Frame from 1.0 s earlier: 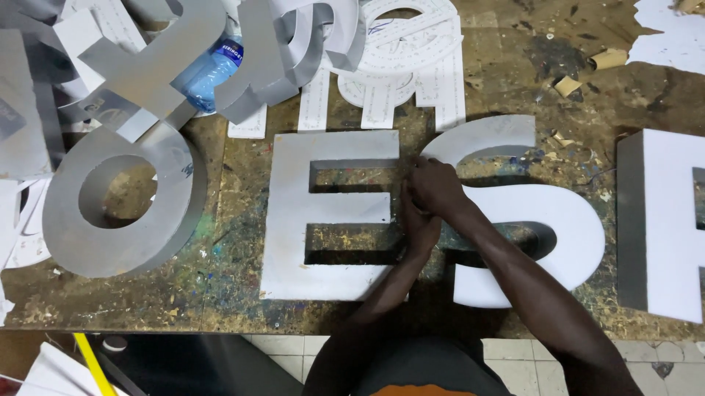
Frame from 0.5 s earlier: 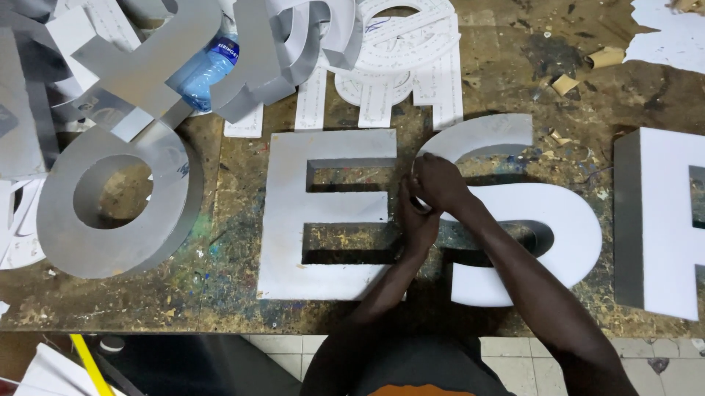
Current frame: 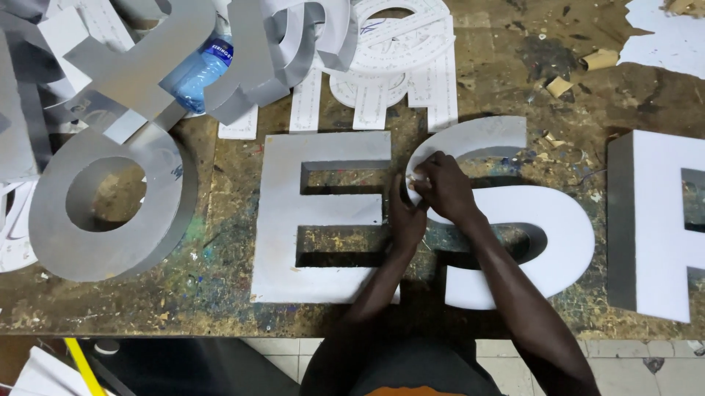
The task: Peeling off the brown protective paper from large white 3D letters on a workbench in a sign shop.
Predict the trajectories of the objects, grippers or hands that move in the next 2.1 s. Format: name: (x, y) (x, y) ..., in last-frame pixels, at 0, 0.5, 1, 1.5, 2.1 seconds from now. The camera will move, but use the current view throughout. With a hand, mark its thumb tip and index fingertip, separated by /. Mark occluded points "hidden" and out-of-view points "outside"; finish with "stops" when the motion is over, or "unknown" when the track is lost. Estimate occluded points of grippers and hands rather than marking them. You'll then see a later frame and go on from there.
brown protective paper: (422, 165) (427, 155) (430, 159) (449, 156) (471, 152)
left hand: (432, 195)/(398, 175) (424, 184)/(409, 166) (422, 190)/(417, 161) stops
right hand: (409, 183)/(417, 174) (422, 184)/(422, 175) (442, 159)/(440, 160) (462, 151)/(463, 154) (495, 145)/(486, 143)

